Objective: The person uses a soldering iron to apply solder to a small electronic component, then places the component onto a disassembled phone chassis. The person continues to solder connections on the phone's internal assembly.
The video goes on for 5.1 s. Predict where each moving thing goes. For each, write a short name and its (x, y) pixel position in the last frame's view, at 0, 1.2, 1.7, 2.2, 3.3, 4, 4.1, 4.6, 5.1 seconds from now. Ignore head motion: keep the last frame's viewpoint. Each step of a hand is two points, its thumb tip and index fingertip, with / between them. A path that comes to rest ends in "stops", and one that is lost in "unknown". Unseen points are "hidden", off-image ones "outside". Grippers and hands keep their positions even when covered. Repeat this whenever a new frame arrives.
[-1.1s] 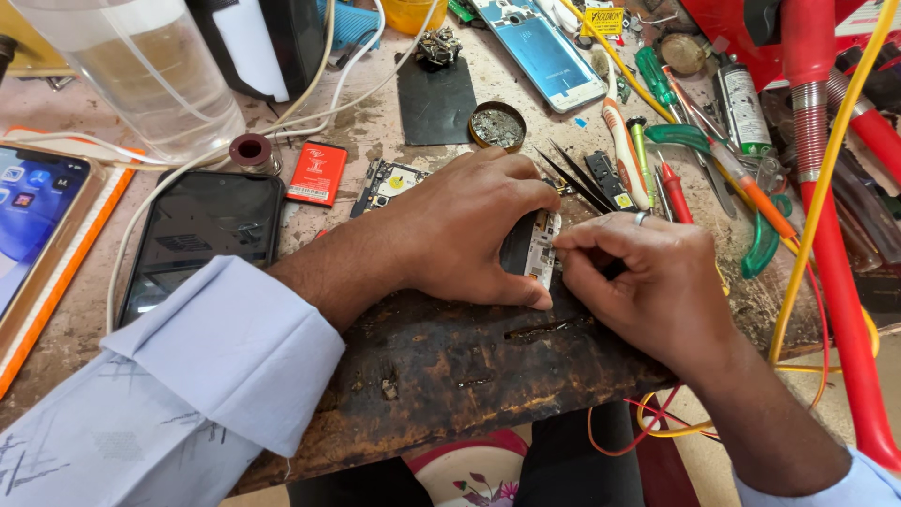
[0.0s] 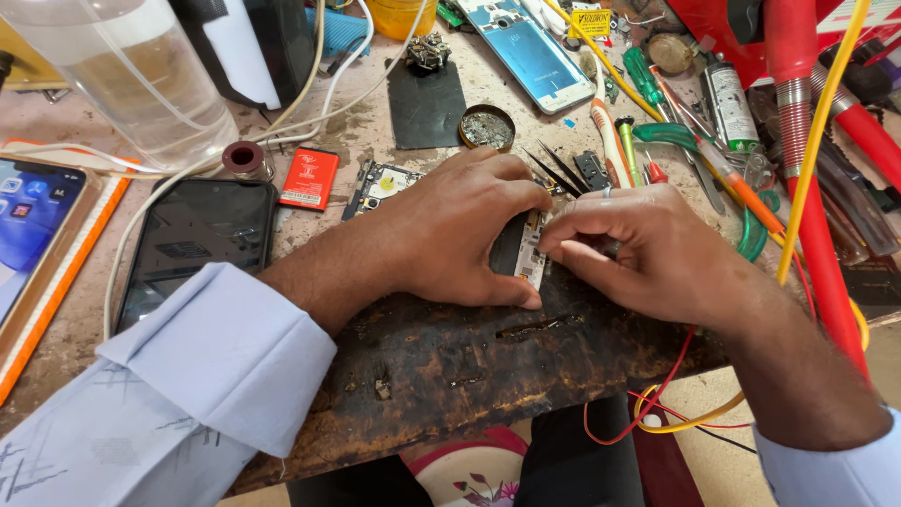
tiny metal electronic component: (538, 251) (546, 245) (554, 232) (547, 243) (548, 243) (550, 249) (550, 250) (547, 250) (548, 242)
left hand: (527, 307)/(543, 203) (530, 306)/(548, 201) (531, 308)/(552, 195) (533, 306)/(552, 201) (534, 305)/(556, 193) (534, 305)/(558, 190) (534, 305)/(559, 190) (532, 307)/(556, 196) (530, 303)/(564, 192)
right hand: (557, 248)/(553, 242) (564, 256)/(558, 236) (569, 242)/(553, 230) (566, 249)/(560, 233) stops

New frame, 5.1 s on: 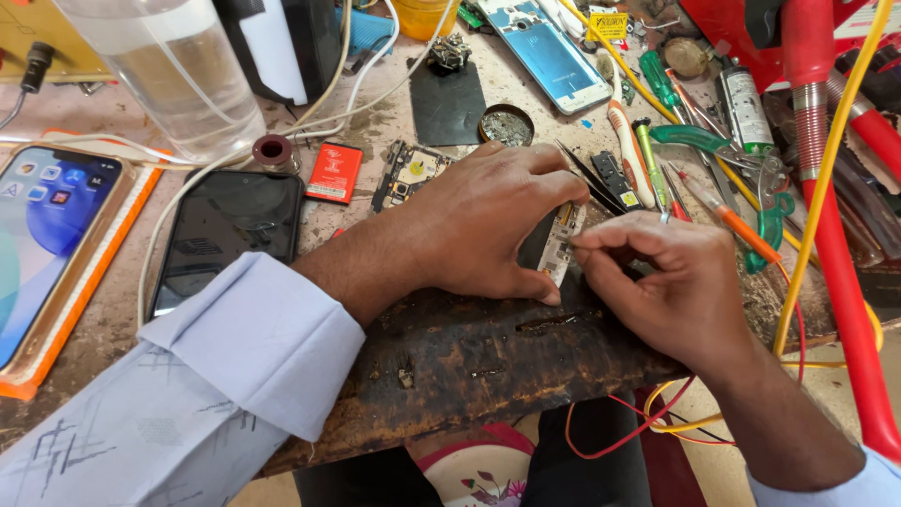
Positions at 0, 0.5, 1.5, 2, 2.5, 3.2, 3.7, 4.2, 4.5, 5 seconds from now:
right hand: (586, 253)/(581, 240) (592, 257)/(588, 243) (590, 250)/(586, 233) (596, 257)/(593, 242) (593, 260)/(590, 244) (585, 269)/(578, 257) (598, 279)/(590, 258) (590, 264)/(588, 242) (594, 261)/(585, 241) (586, 261)/(582, 246)

